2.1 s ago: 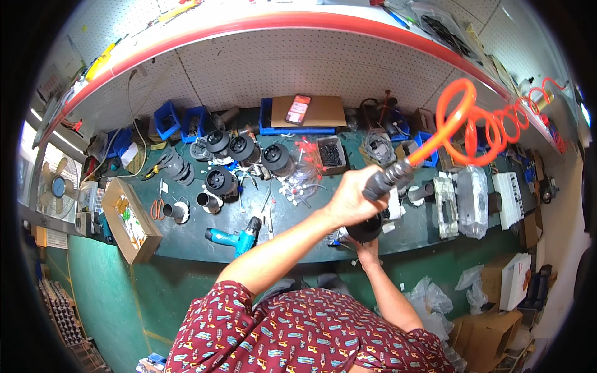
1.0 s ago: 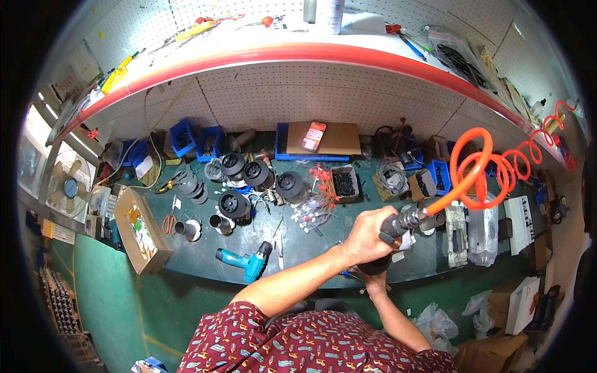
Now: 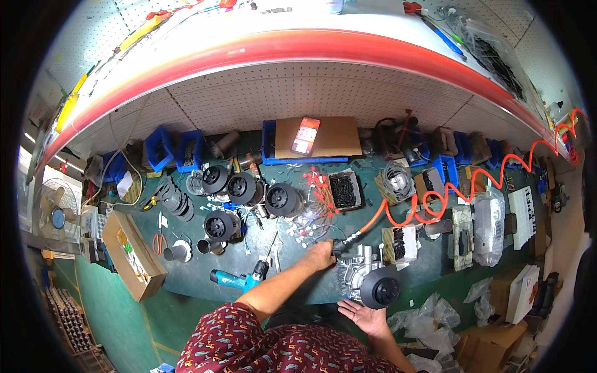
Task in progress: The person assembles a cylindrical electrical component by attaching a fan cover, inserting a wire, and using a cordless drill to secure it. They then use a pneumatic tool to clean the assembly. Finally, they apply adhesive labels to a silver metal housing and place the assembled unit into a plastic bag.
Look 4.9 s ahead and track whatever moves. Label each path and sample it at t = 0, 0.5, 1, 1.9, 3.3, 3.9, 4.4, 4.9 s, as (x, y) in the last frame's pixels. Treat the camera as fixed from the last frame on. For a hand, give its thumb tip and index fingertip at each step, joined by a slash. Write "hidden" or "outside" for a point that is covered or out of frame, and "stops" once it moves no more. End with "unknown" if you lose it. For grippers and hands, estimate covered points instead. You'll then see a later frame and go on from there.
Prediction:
pneumatic screwdriver with orange coiled hose: (334, 249) (329, 251) (327, 251) (325, 244) (322, 248) stops
finned metal motor assembly with black fan: (368, 282) (369, 288) (367, 288) (368, 286) (396, 304) (447, 327) (473, 322) (514, 262)
left hand: (333, 259)/(329, 247) (330, 263)/(328, 250) (328, 262)/(327, 248) (326, 254)/(325, 241) (392, 295)/(400, 280) (462, 305)/(463, 293) (465, 274)/(462, 267) (461, 256)/(458, 251)
right hand: (377, 292)/(354, 294) (377, 288)/(354, 285) (377, 290)/(350, 292) (374, 290)/(347, 290) (397, 298)/(380, 294) (455, 330)/(452, 324) (482, 327)/(479, 317) (513, 266)/(525, 256)

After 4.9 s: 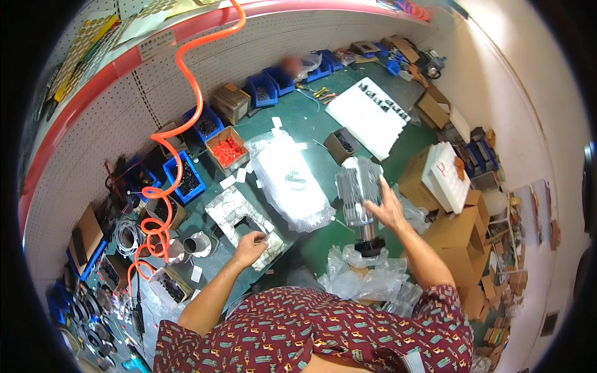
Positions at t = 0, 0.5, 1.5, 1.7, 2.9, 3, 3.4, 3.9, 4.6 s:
finned metal motor assembly with black fan: (361, 200) (324, 159) (327, 154) stops
silver metal housing: (290, 180) (290, 180) (279, 194) (289, 190) (248, 224) (250, 225) (242, 224) stops
clear bubble wrap bag: (290, 180) (290, 180) (271, 203) (281, 198) (346, 269) (373, 274) (311, 246) stops
left hand: (267, 244)/(264, 237) (254, 201)/(252, 196) (264, 149)/(257, 151) (260, 154)/(257, 148) (218, 174)/(219, 178) (220, 173)/(220, 177) (223, 179)/(219, 173) (225, 308)/(221, 307) (206, 294)/(204, 295)
right hand: (366, 204)/(382, 176) (327, 158)/(328, 141) (324, 212)/(304, 221) (338, 207)/(325, 208) (410, 280)/(412, 280) (427, 281)/(431, 283) (381, 250)/(382, 240) (306, 204)/(298, 202) (291, 228)/(282, 227)

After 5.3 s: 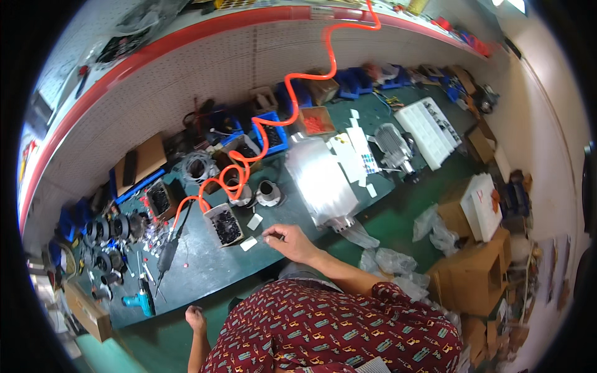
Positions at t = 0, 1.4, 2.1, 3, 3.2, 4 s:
strip of yellow labels: hidden hidden (102, 298) (206, 259) (256, 245) (271, 173)
left hand: (195, 311)/(198, 311) (98, 307)/(96, 304) (91, 304)/(90, 306) (186, 272)/(189, 269) (238, 252)/(241, 251) (324, 202)/(325, 204)
right hand: (268, 240)/(265, 236) (150, 287)/(152, 285) (145, 291)/(148, 289) (206, 283)/(203, 278) (262, 266)/(259, 266) (346, 215)/(341, 204)

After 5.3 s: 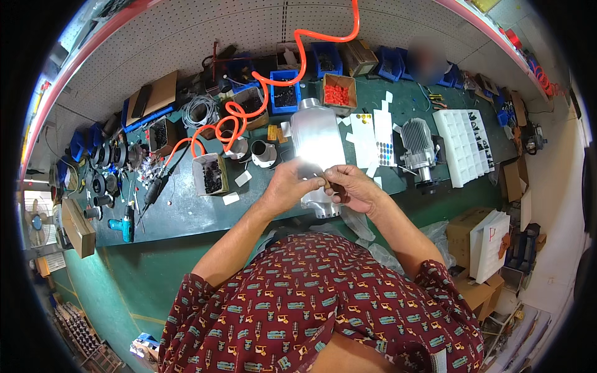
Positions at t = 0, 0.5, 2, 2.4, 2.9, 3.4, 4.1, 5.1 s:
yellow rectangular label: (326, 184) (327, 180) (339, 163) (336, 167) (339, 163) (328, 150) (311, 130) (311, 123)
white label backing paper: hidden hidden hidden hidden hidden (348, 149) (359, 190) (359, 190)
left hand: (322, 182)/(319, 174) (323, 180)/(321, 171) (333, 162)/(332, 152) (335, 165)/(332, 155) (334, 156)/(330, 150) (317, 151)/(315, 148) (302, 135)/(303, 140) (302, 128)/(297, 132)
right hand: (327, 172)/(324, 178) (329, 169)/(327, 176) (342, 155)/(336, 151) (341, 160)/(335, 151) (340, 160)/(336, 156) (350, 147)/(348, 148) (349, 144)/(348, 145) (323, 123)/(327, 123)

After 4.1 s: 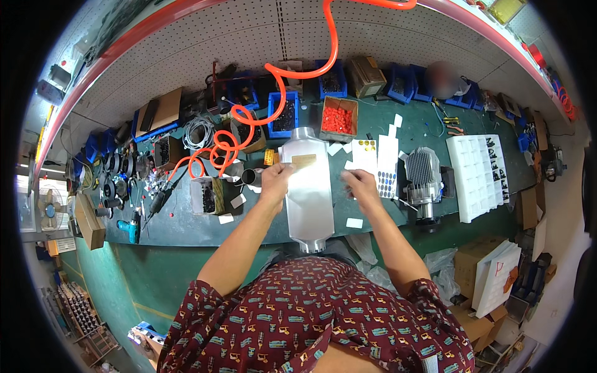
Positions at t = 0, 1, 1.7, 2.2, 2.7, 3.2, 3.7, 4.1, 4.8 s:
silver metal housing: (309, 190) (309, 190) (309, 190) (306, 190) (314, 184) (306, 181) stops
white sheet of round gold holographic stickers: (365, 159) (365, 159) (365, 159) (365, 159) (365, 159) (365, 159) (365, 159) (362, 165) (427, 183)
left hand: (292, 166)/(294, 171) (297, 157)/(292, 160) (291, 161)/(282, 167) (310, 255)/(307, 250) (297, 241)/(322, 234) (293, 238)/(323, 235) (291, 240)/(321, 237) (278, 257)/(296, 255) (381, 170)/(378, 161)
right hand: (345, 176)/(344, 176) (318, 152)/(323, 152) (323, 143)/(329, 142) (298, 131)/(297, 130) (291, 124)/(302, 123) (311, 117)/(323, 120) (368, 178)/(375, 171) (363, 165)/(377, 154) (400, 174)/(399, 174)

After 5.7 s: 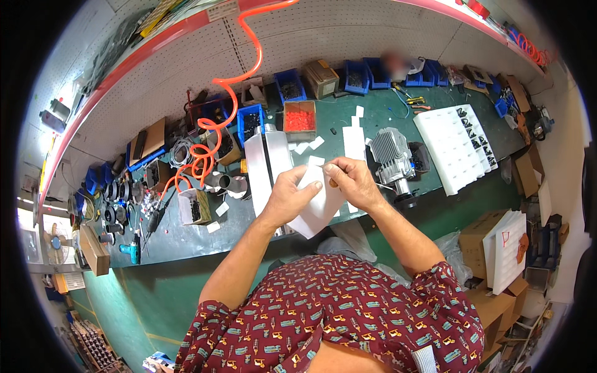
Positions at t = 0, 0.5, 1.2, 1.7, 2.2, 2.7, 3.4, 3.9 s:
white sheet of round gold holographic stickers: (316, 198) (267, 231) (266, 237) (295, 216) (294, 218) (240, 238) (239, 242) (243, 224)
round gold holographic sticker: hidden (300, 187) (295, 188) (311, 169) (307, 163) (315, 175) (283, 143) hidden
left hand: (321, 184)/(322, 178) (291, 204)/(282, 160) (287, 201)/(271, 158) (301, 190)/(294, 157) (293, 196)/(298, 166) (234, 226)/(238, 208) (237, 233)/(241, 220) (262, 199)/(260, 197)
right hand: (327, 167)/(325, 173) (306, 186)/(304, 177) (299, 192)/(297, 185) (314, 170)/(312, 174) (311, 161)/(303, 156) (316, 176)/(312, 172) (292, 157)/(282, 145) (278, 189)/(274, 192)

